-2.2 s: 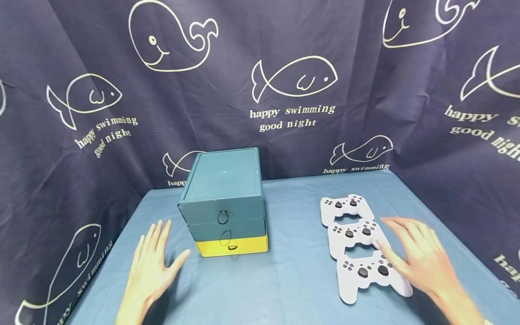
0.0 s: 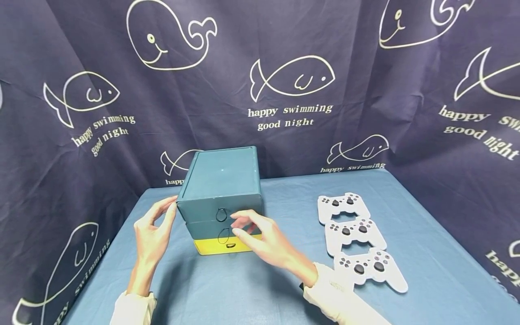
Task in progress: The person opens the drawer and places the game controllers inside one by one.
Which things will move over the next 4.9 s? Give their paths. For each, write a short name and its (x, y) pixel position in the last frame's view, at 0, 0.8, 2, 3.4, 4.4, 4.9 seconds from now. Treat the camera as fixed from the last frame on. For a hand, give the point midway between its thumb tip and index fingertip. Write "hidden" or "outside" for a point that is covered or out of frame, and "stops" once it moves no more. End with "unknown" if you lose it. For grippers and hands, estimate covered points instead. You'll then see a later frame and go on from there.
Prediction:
teal plastic drawer with loop pull: (219, 209) (219, 209) (219, 208) (218, 212) (218, 222) (216, 227)
right hand: (238, 227) (222, 221) (218, 223) (218, 230) (216, 241) (215, 248)

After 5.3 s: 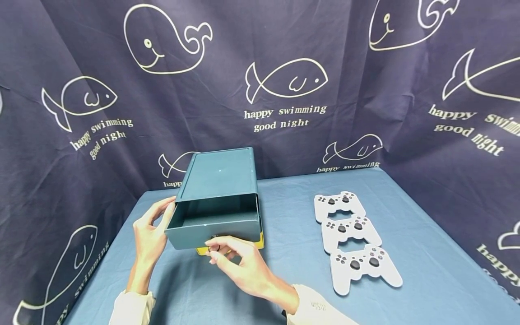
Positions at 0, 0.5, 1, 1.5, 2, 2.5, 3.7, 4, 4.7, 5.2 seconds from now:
teal plastic drawer with loop pull: (213, 229) (212, 237) (211, 243) (210, 247) (209, 250) (210, 252) stops
right hand: (213, 252) (211, 260) (211, 268) (211, 272) (210, 276) (209, 279) (226, 291) (259, 279) (345, 210) (365, 199)

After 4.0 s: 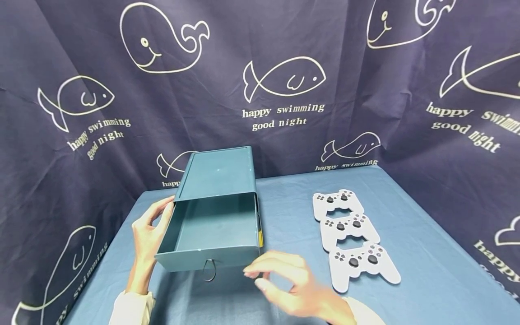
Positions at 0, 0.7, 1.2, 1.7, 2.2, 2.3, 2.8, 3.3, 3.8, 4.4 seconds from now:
right hand: (258, 277) (343, 208) (363, 197) (364, 194) (359, 194) (360, 195) (357, 198) stops

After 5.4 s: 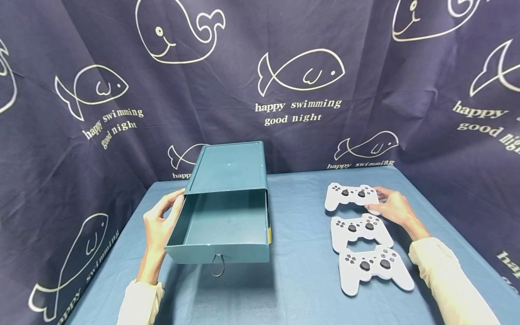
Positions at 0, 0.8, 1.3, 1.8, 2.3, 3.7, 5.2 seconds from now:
white game controller: (353, 194) (349, 194) (338, 196) (328, 195) (319, 190) (252, 202) (227, 204)
right hand: (374, 198) (372, 196) (362, 198) (353, 195) (344, 190) (279, 201) (258, 203)

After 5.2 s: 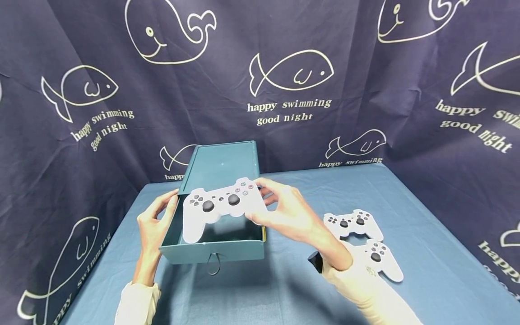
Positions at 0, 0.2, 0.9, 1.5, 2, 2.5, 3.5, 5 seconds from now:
white game controller: (221, 202) (218, 206) (224, 213) (222, 213) (221, 215) (220, 222) stops
right hand: (252, 200) (249, 203) (248, 207) (245, 208) (243, 211) (246, 211) (237, 275) (212, 274)

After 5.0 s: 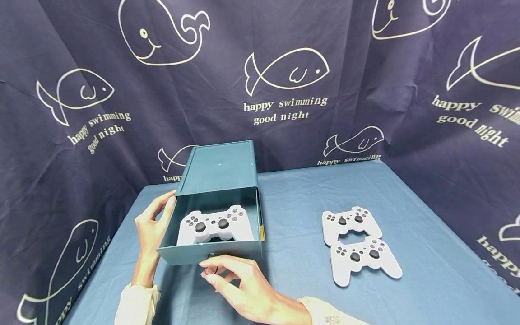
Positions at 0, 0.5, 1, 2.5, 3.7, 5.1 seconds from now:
teal plastic drawer with loop pull: (211, 249) (211, 246) (213, 234) (216, 208) (218, 199) (217, 201)
right hand: (209, 274) (209, 272) (210, 257) (213, 225) (214, 215) (230, 233)

